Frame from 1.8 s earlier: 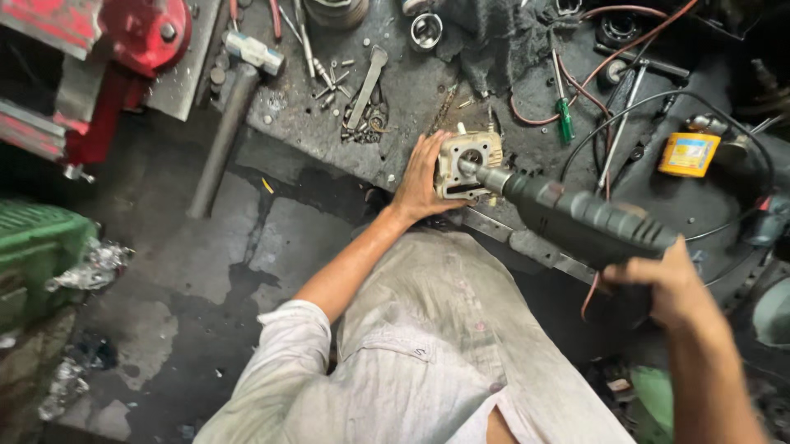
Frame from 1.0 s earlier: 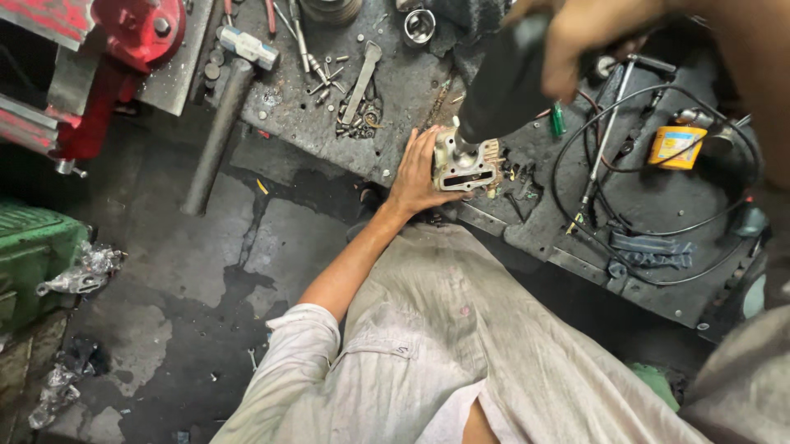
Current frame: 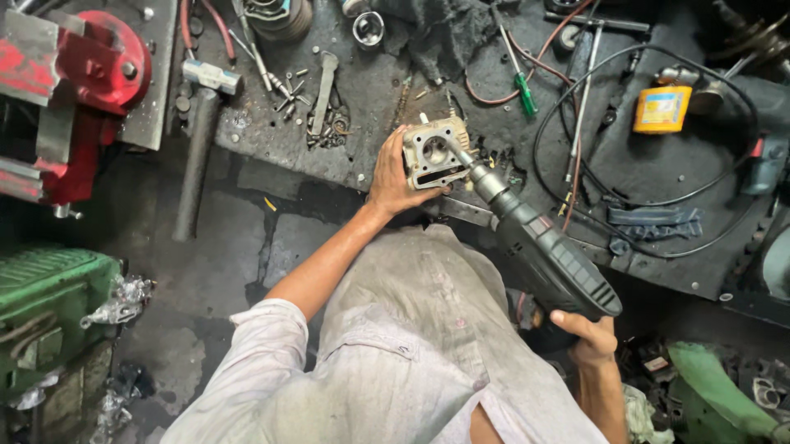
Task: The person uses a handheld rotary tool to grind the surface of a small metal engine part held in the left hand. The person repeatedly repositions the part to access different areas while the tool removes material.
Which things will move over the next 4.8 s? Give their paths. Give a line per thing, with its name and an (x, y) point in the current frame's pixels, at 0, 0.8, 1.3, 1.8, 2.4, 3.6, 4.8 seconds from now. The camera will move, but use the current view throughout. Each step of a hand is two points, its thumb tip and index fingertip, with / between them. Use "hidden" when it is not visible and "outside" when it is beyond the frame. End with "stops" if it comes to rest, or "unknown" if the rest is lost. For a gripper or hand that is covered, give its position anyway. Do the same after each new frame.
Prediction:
dark gray corded electric drill: (547, 257) (550, 178) (493, 57) (406, 230) (537, 252) (542, 204) (530, 243)
left hand: (445, 191)/(401, 130) (440, 190)/(400, 126) (439, 191)/(400, 126) (426, 162)/(401, 120) (442, 193)/(403, 128) stops
right hand: (558, 319)/(547, 271) (592, 220)/(566, 166) (552, 89)/(539, 75) (452, 253)/(466, 218) (547, 324)/(553, 241) (567, 265)/(549, 192) (542, 303)/(544, 232)

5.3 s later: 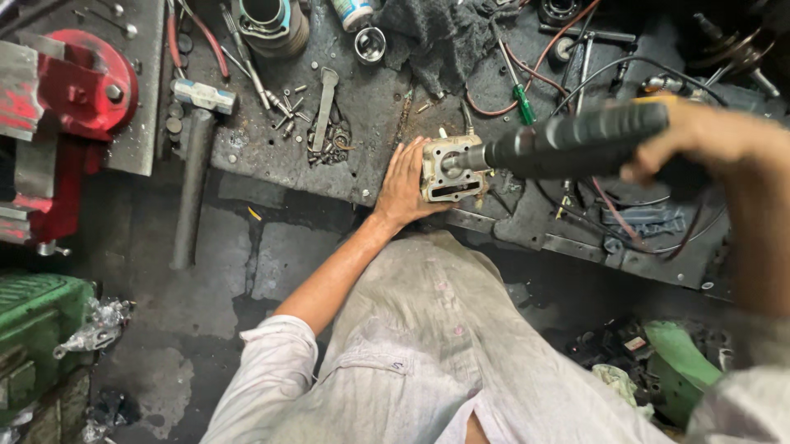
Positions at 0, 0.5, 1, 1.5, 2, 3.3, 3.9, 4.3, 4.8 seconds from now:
small metal cylinder head: (453, 168) (454, 175) (452, 169) (454, 169) (406, 159) stops
dark gray corded electric drill: (580, 142) (493, 106) (496, 266) (575, 285) (567, 275) (475, 208) (414, 83) (473, 191) (543, 236)
left hand: (453, 206)/(422, 142) (453, 204)/(421, 145) (441, 205)/(417, 146) (452, 207)/(423, 141) (375, 189)/(389, 122) (421, 196)/(363, 136) stops
right hand: (629, 177)/(599, 150) (530, 140)/(508, 105) (531, 326)/(497, 230) (574, 343)/(580, 272) (575, 334)/(555, 297) (506, 269)/(477, 166) (472, 170)/(421, 115) (536, 237)/(484, 152) (574, 295)/(548, 252)

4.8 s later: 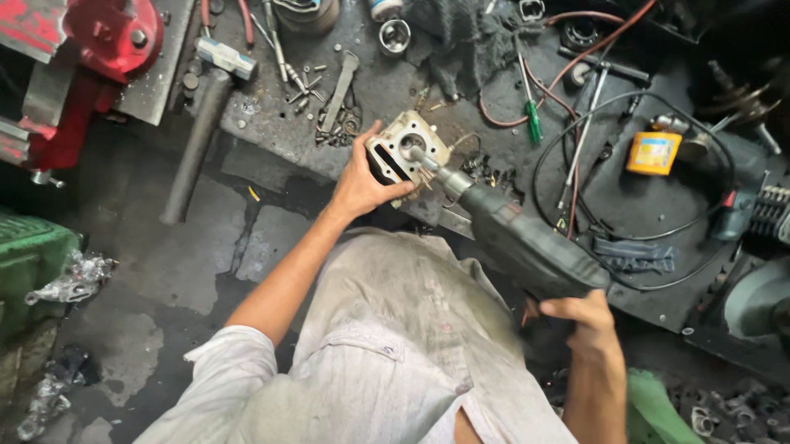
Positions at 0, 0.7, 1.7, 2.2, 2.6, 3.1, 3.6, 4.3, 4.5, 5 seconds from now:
small metal cylinder head: (407, 150) (416, 165) (411, 140) stops
dark gray corded electric drill: (531, 247) (556, 274) (494, 252) (482, 258) (484, 256) stops
left hand: (413, 190)/(371, 123) (426, 138)/(410, 121) (427, 86)/(424, 59) (436, 101)/(437, 76) (434, 99)/(435, 76) (436, 98)/(433, 82) stops
right hand: (551, 308)/(533, 264) (555, 335)/(543, 290) (502, 315)/(512, 244) (489, 320)/(495, 247) (488, 315)/(498, 245) (491, 312)/(500, 243) (492, 312)/(502, 243) (493, 313)/(497, 244) (501, 316)/(500, 248) (491, 320)/(498, 249)

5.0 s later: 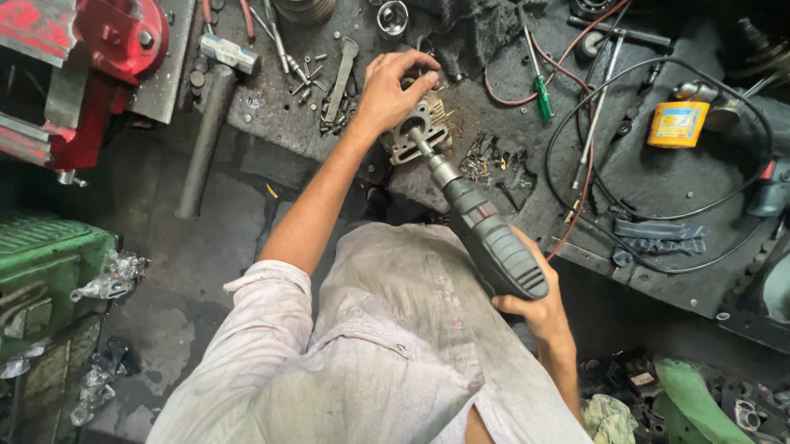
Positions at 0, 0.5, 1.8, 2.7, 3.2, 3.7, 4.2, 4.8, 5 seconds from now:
dark gray corded electric drill: (496, 241) (502, 242) (499, 241) (546, 251) (512, 238) (489, 250) (532, 251) (484, 256) (483, 261)
left hand: (436, 79)/(433, 69) (436, 80)/(433, 70) (438, 79)/(435, 70) (417, 69)/(418, 60) (430, 72)/(434, 62) (438, 73)/(441, 61) (448, 80)/(450, 69) stops
right hand: (500, 305)/(506, 232) (508, 301)/(512, 232) (510, 306)/(507, 239) (542, 317)/(530, 277) (514, 297)/(528, 224) (495, 307)/(506, 233) (512, 308)/(543, 252) (473, 288)/(502, 234) (471, 288)/(499, 233)

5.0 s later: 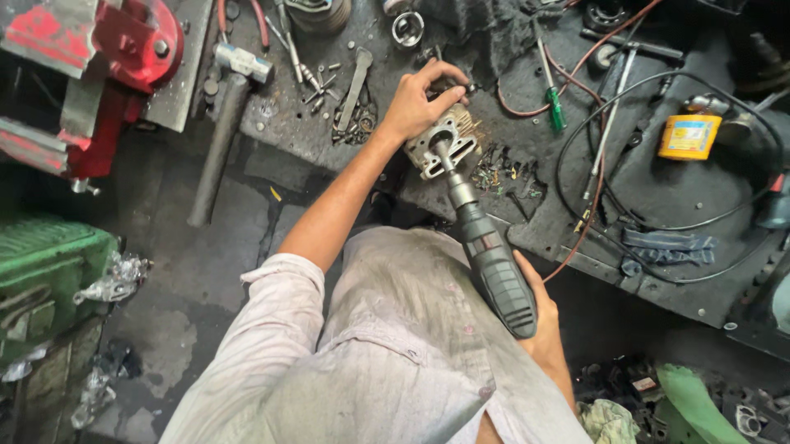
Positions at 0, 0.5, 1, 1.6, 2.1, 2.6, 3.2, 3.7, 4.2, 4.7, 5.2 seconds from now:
dark gray corded electric drill: (497, 271) (502, 262) (519, 264) (518, 266) (517, 268) (514, 269) (536, 272) (517, 262) (492, 272) (489, 268) (509, 258)
right hand: (486, 299)/(514, 244) (493, 308)/(521, 249) (523, 329)/(527, 251) (522, 330)/(527, 252) (521, 333)/(525, 255) (515, 328)/(524, 253) (533, 330)/(547, 271) (517, 324)/(533, 248) (492, 317)/(521, 248) (487, 312)/(521, 244) (492, 316)/(534, 259)

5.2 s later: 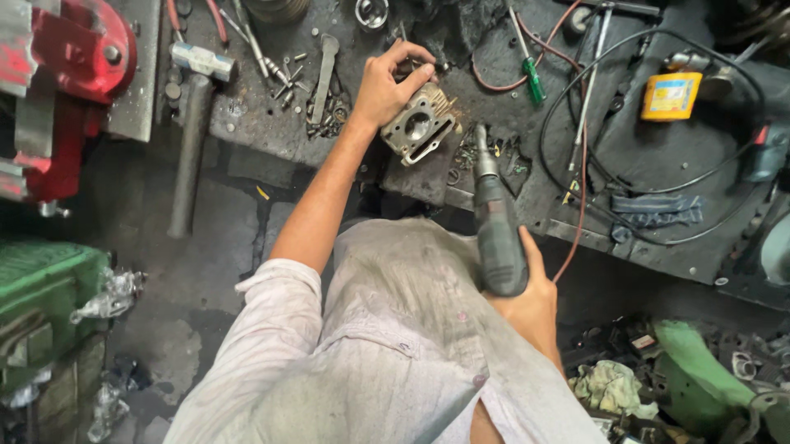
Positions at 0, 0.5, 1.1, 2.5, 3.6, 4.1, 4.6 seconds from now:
small metal cylinder head: (418, 125) (418, 126) (424, 126) (430, 125) (368, 106) (373, 106) (405, 104)
dark gray corded electric drill: (499, 237) (525, 249) (491, 247) (565, 178) (566, 245) (566, 236) (573, 238)
left hand: (430, 68)/(430, 62) (432, 70)/(431, 65) (439, 70)/(439, 67) (431, 71)/(434, 65) (316, 125)/(307, 106) (399, 81)/(384, 60) (400, 102)/(363, 65)
right hand: (486, 297)/(524, 236) (515, 307)/(544, 238) (481, 288)/(509, 225) (594, 248)/(567, 164) (566, 304)/(550, 261) (561, 295)/(545, 250) (566, 297)/(543, 255)

